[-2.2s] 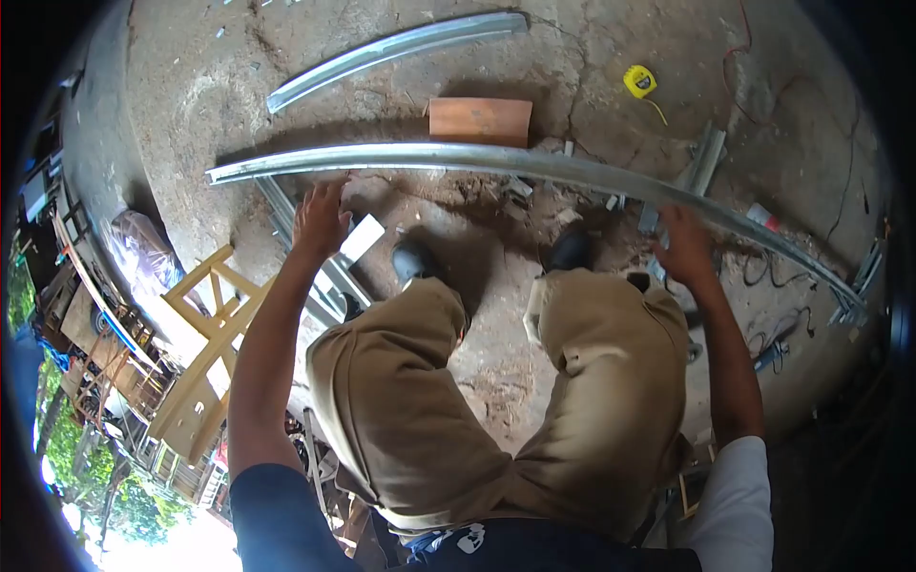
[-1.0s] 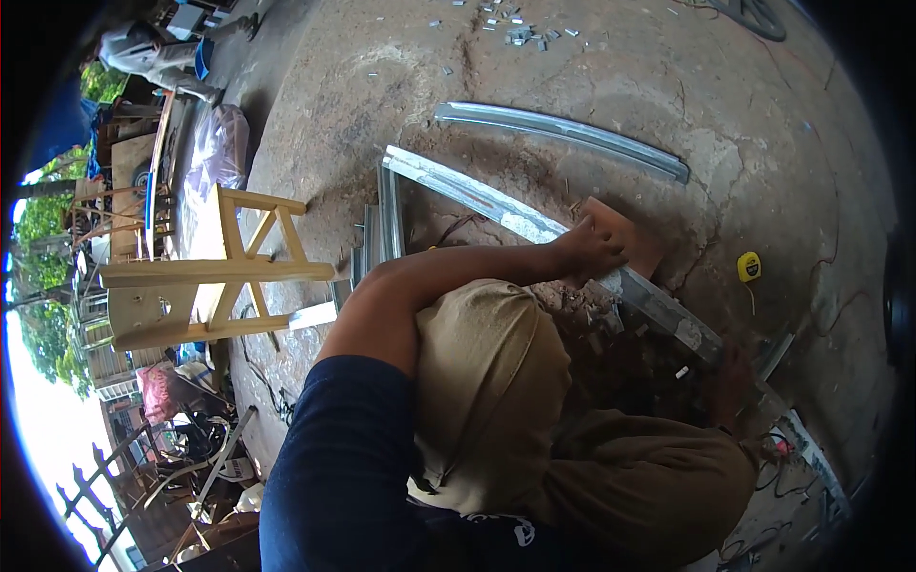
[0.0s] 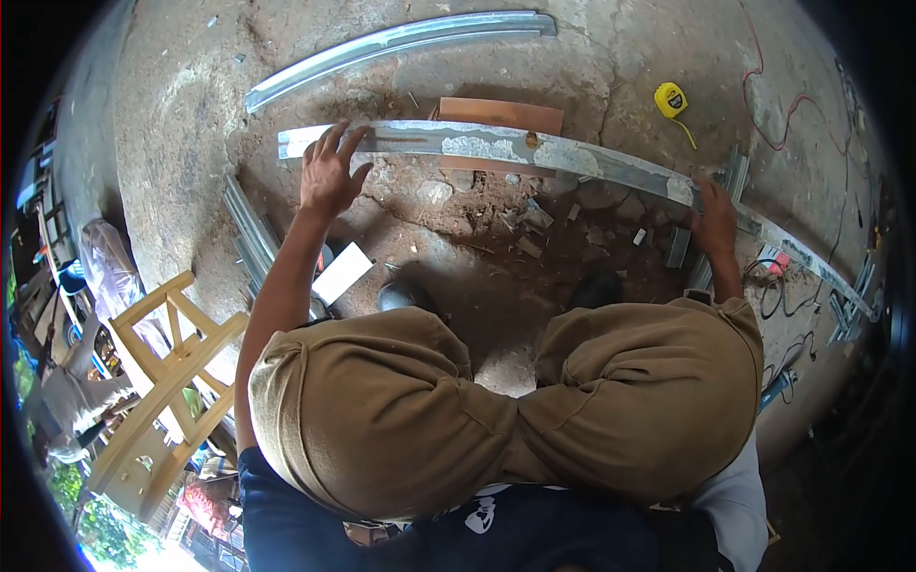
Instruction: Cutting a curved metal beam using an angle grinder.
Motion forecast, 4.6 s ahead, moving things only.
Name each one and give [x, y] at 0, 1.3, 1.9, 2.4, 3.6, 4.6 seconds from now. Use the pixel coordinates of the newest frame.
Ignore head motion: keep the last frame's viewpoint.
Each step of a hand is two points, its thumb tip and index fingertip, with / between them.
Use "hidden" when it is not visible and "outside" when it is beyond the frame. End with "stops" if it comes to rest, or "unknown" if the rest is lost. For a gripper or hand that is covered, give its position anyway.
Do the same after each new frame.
long stained metal beam: [601, 163] [590, 173] [592, 170] [595, 168] [608, 180] [614, 197]
short shiny metal channel: [394, 40] [378, 49] [420, 143] [510, 138] [472, 151] [501, 169]
left hand: [369, 164]/[365, 126] [347, 68]/[358, 38] [492, 162]/[510, 117] [311, 161]/[311, 151] [316, 158]/[311, 148] [321, 172]/[311, 163]
right hand: [695, 211]/[698, 177] [707, 222]/[713, 192] [595, 150]/[583, 107] [649, 198]/[653, 162] [635, 190]/[656, 152] [657, 221]/[678, 194]

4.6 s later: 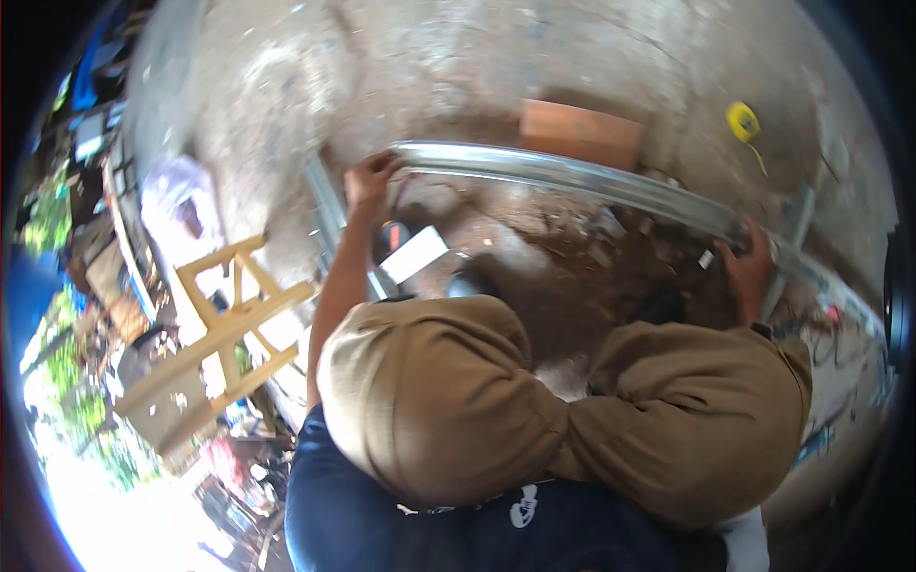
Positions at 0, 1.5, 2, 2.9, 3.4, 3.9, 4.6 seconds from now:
long stained metal beam: [680, 212] [757, 210] [769, 178] [669, 165] [686, 170] [701, 170] [768, 191]
short shiny metal channel: [572, 173] [560, 131] [572, 128] [580, 127] [539, 147] [537, 147] [613, 150]
left hand: [397, 161]/[388, 152] [373, 130]/[375, 130] [395, 152]/[398, 152] [431, 148]/[425, 148] [441, 156]/[439, 154] [445, 167]/[438, 155] [414, 156]/[410, 151]
right hand: [720, 242]/[742, 215] [792, 228]/[792, 233] [817, 196]/[820, 199] [679, 168]/[683, 100] [638, 179]/[635, 134] [639, 177]/[637, 136] [745, 210]/[761, 193]

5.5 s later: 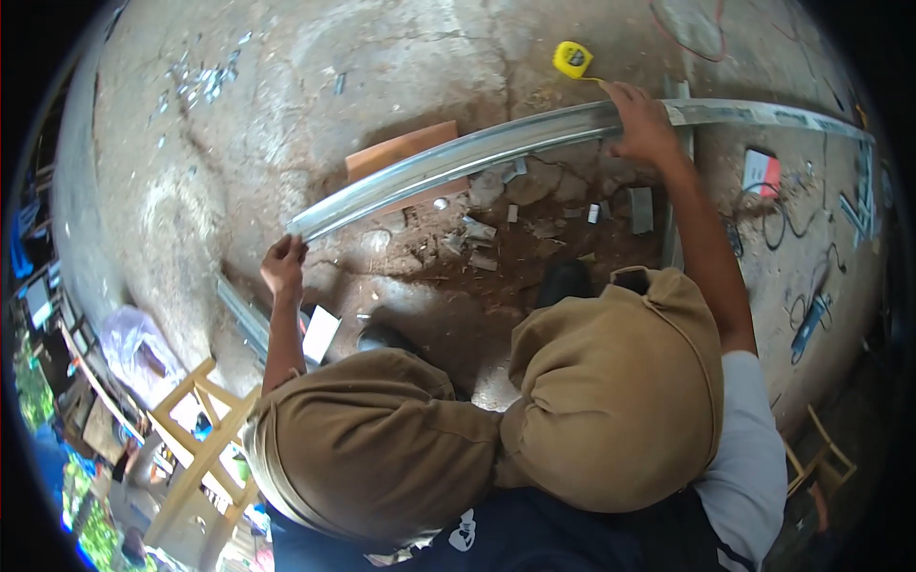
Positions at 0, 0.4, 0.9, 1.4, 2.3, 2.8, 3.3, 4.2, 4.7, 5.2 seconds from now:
long stained metal beam: [608, 122] [618, 118] [621, 112] [618, 114] [612, 108] [619, 108] [619, 104] [563, 121] [557, 122] [554, 120]
short shiny metal channel: [451, 157] [449, 157] [445, 157] [447, 158] [437, 156] [439, 155] [436, 154] [423, 159] stops
dull gray metal channel offcut: [678, 193] [677, 190] [669, 213] stops
left hand: [297, 237]/[292, 236] [287, 243]/[286, 240] [288, 242]/[287, 240] [287, 246]/[286, 242] [272, 247]/[273, 243] [272, 246]/[272, 244] [273, 246]/[273, 244] [284, 238]/[284, 237] stops
right hand: [613, 134]/[615, 84] [654, 206]/[689, 197] [630, 145]/[649, 122] [612, 122]/[607, 95] [587, 122]/[583, 100] [593, 127]/[581, 98] [598, 127]/[599, 91] [609, 145]/[596, 95] [607, 153]/[602, 93] [614, 153]/[602, 93]

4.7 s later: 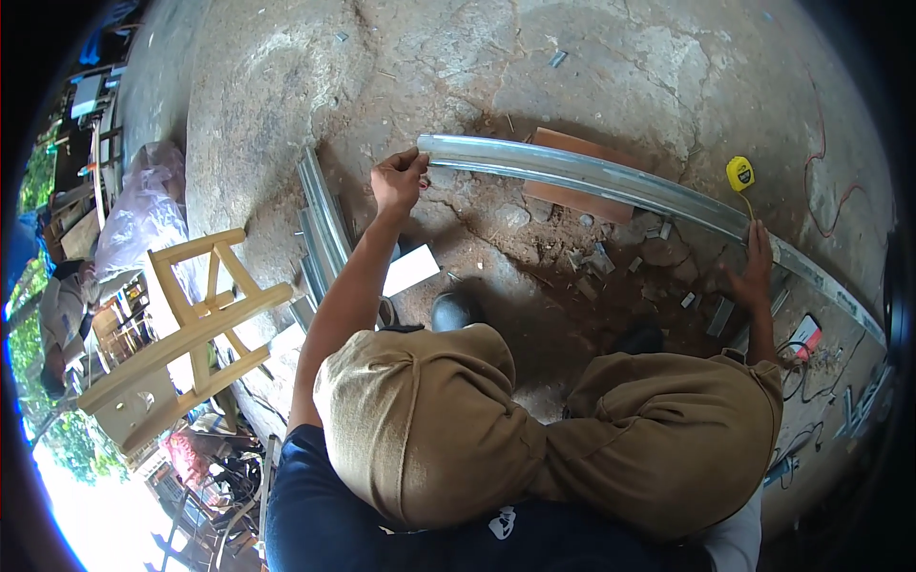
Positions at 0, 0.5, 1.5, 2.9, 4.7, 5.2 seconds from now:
long stained metal beam: [723, 225] [720, 220] [723, 224] [757, 231] [779, 281] [734, 311]
short shiny metal channel: [598, 173] [596, 172] [597, 172] [569, 158] [380, 173] [374, 240]
left hand: [424, 156]/[417, 152] [421, 158]/[415, 153] [427, 162]/[421, 135] [385, 153]/[389, 150] [158, 219]/[162, 215] [186, 225]/[190, 222]
right hand: [725, 263]/[752, 219] [728, 266]/[750, 218] [726, 263]/[752, 219] [720, 240]/[763, 221] [821, 289]/[815, 275] [788, 321]/[782, 303]

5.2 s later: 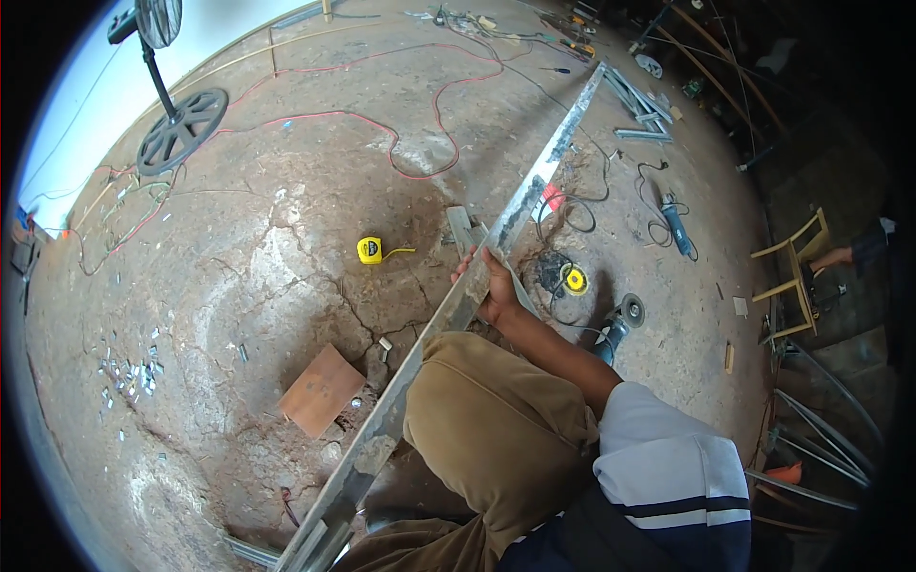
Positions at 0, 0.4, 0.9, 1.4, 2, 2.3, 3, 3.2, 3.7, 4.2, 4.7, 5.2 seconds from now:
long stained metal beam: [458, 307] [482, 292] [458, 254] [416, 253] [396, 288] [406, 275] [412, 277] [414, 272] [412, 273] [414, 273] [420, 267] [424, 254]
short shiny metal channel: [322, 543] [324, 521] [301, 478] [322, 377] [328, 380] [327, 379] [322, 381] [322, 378] [321, 379] [322, 378] [328, 382] [328, 367]
left hand: outside outside outside [242, 497]/[245, 499] [263, 487]/[260, 485] [265, 484]/[260, 486] [268, 480]/[263, 479] [268, 479]/[263, 477] [269, 480]/[262, 478] [275, 483]/[264, 478] [252, 458]/[227, 435] [391, 332]/[360, 298]
right hand: [486, 247]/[472, 249] [516, 229]/[506, 233] [495, 182]/[484, 188] [495, 282]/[501, 254] [399, 309]/[380, 289] [416, 298]/[389, 278] [418, 290]/[389, 272] [419, 288]/[390, 271] [419, 287]/[389, 271] [420, 287]/[390, 270] [408, 304]/[381, 285] [403, 310]/[377, 287]

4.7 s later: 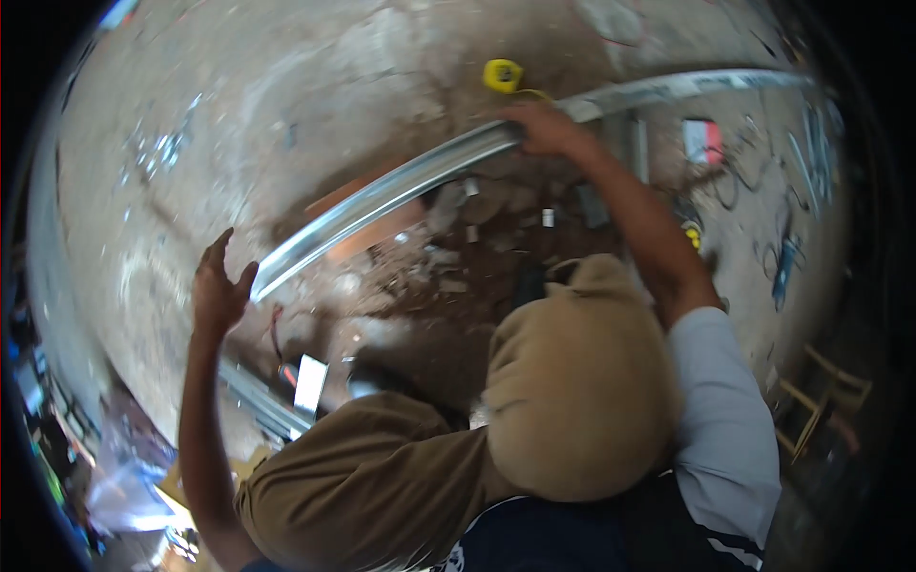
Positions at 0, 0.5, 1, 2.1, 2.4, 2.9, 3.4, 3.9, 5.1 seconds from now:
long stained metal beam: [551, 117] [569, 109] [570, 113] [750, 95] stops
short shiny metal channel: [384, 193] [394, 180] [413, 171] [488, 134] hidden hidden hidden hidden hidden
left hand: [253, 263]/[232, 228] [490, 171]/[473, 115] [491, 163]/[470, 124] [481, 151]/[459, 119] [499, 144]/[480, 111] [483, 150]/[454, 116] [488, 151]/[469, 119] [488, 146]/[458, 118] [485, 148]/[460, 114]
right hand: [523, 150]/[502, 112] [515, 153]/[498, 113] [552, 156]/[559, 120] [539, 185]/[548, 138] [656, 309]/[681, 323] [627, 305]/[641, 329] [629, 308]/[645, 331] stops

